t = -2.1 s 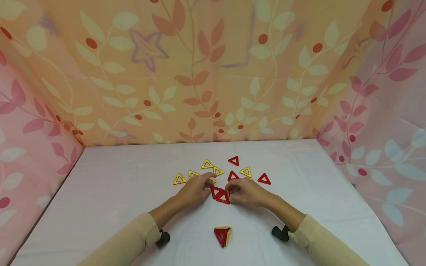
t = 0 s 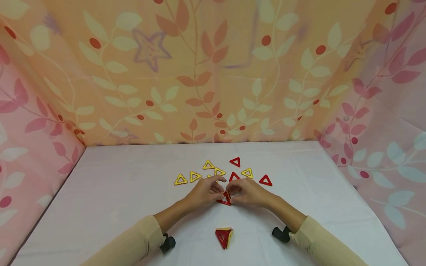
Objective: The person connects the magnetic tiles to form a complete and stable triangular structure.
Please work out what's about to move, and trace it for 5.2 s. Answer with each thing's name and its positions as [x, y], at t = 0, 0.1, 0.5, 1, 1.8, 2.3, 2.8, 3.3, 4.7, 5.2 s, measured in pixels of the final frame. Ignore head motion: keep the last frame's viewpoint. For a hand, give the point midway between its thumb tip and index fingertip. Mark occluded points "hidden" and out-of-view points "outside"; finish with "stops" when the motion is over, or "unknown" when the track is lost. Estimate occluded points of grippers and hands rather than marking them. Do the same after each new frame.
yellow triangular magnetic tile: [209, 177] [209, 177] [209, 177] [209, 177] [209, 177] [209, 177] [209, 177] [209, 177] [213, 192] [216, 196]
left hand: [225, 191] [225, 191] [225, 191] [222, 190] [224, 194] [226, 196] [219, 184] [210, 172] [211, 184] [215, 189]

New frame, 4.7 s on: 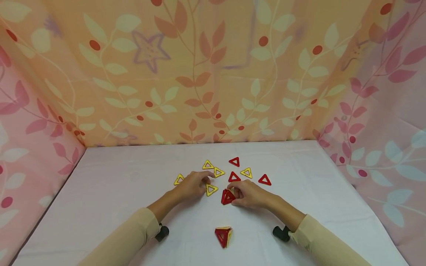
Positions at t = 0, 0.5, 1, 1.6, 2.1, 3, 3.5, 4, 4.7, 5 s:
red triangular magnetic tile: [226, 195] [227, 196] [227, 195] [227, 195] [226, 195] [226, 195] [226, 196] [225, 198] [223, 206] [223, 208]
joined pair of red and yellow triangular tiles: [230, 197] [229, 197] [230, 197] [230, 197] [230, 198] [229, 197] [229, 198] [227, 200] [225, 209] [225, 210]
yellow triangular magnetic tile: [211, 190] [214, 194] [217, 196] [218, 195] [219, 195] [223, 195] [223, 196] [222, 199] [221, 206] [220, 208]
left hand: [210, 184] [214, 189] [217, 193] [218, 189] [221, 188] [227, 189] [227, 190] [224, 194] [223, 202] [222, 203]
right hand: [228, 199] [228, 199] [228, 199] [228, 199] [228, 199] [228, 199] [228, 199] [227, 202] [226, 207] [226, 209]

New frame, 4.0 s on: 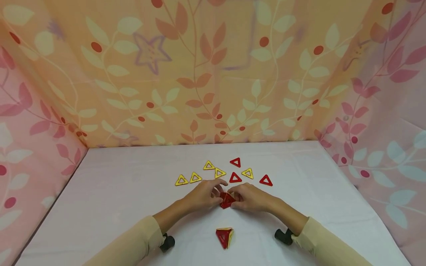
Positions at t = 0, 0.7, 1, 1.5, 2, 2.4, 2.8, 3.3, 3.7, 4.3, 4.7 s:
red triangular magnetic tile: [226, 199] [224, 207] stops
joined pair of red and yellow triangular tiles: [228, 201] [226, 210] stops
yellow triangular magnetic tile: [223, 199] [222, 207] stops
yellow triangular magnetic tile: [220, 173] [220, 173] [220, 173] [220, 173] [220, 173] [219, 173] [219, 175] [218, 179] [219, 181] stops
left hand: [225, 195] [224, 202] [223, 204] [219, 190] [218, 171] [218, 170] [218, 172] [217, 176] [217, 178] [220, 180] [221, 180]
right hand: [228, 202] [227, 208] [227, 209] [233, 190] [234, 179] [233, 177] [233, 178] [233, 179] [232, 181] [229, 183] [229, 183]

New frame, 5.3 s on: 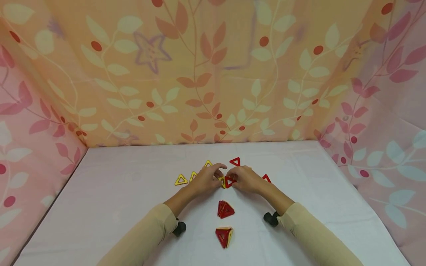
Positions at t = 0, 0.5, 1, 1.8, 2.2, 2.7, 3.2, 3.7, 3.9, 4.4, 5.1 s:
yellow triangular magnetic tile: [249, 170] [249, 170] [247, 171] [243, 173] [237, 175] [233, 177] [232, 178] [231, 178] stops
right hand: [228, 182] [229, 184] [243, 171] [243, 173] [238, 174] [234, 176] [233, 175] [231, 175] [231, 177] [229, 180] [231, 182]

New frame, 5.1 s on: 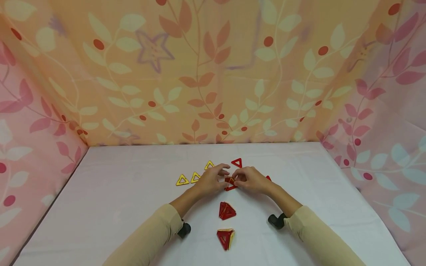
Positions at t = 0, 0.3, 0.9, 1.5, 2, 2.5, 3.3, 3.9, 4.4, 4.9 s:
red triangular magnetic tile: [268, 178] [268, 178] [268, 180] [267, 181] [262, 181] [252, 183] [242, 185] [239, 185] stops
right hand: [233, 183] [232, 183] [246, 179] [269, 181] [262, 182] [252, 183] [241, 185] stops

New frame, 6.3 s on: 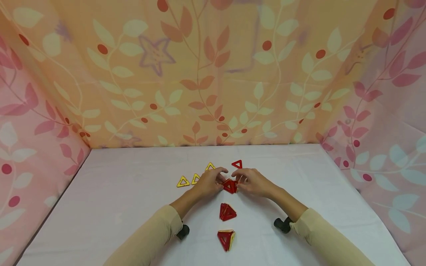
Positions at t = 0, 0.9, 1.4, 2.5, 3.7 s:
yellow triangular magnetic tile: [226, 185] [227, 186] [226, 187] [223, 194] [220, 196]
red triangular magnetic tile: [230, 188] [230, 188] [229, 189] [226, 196] [223, 199]
yellow triangular magnetic tile: [230, 184] [229, 184] [228, 185] [225, 192] [223, 194]
red triangular magnetic tile: [236, 185] [235, 185] [233, 186] [229, 193] [227, 195]
left hand: [226, 181] [225, 181] [226, 184] [222, 193] [204, 169]
right hand: [234, 183] [233, 183] [232, 185] [227, 192] [235, 170]

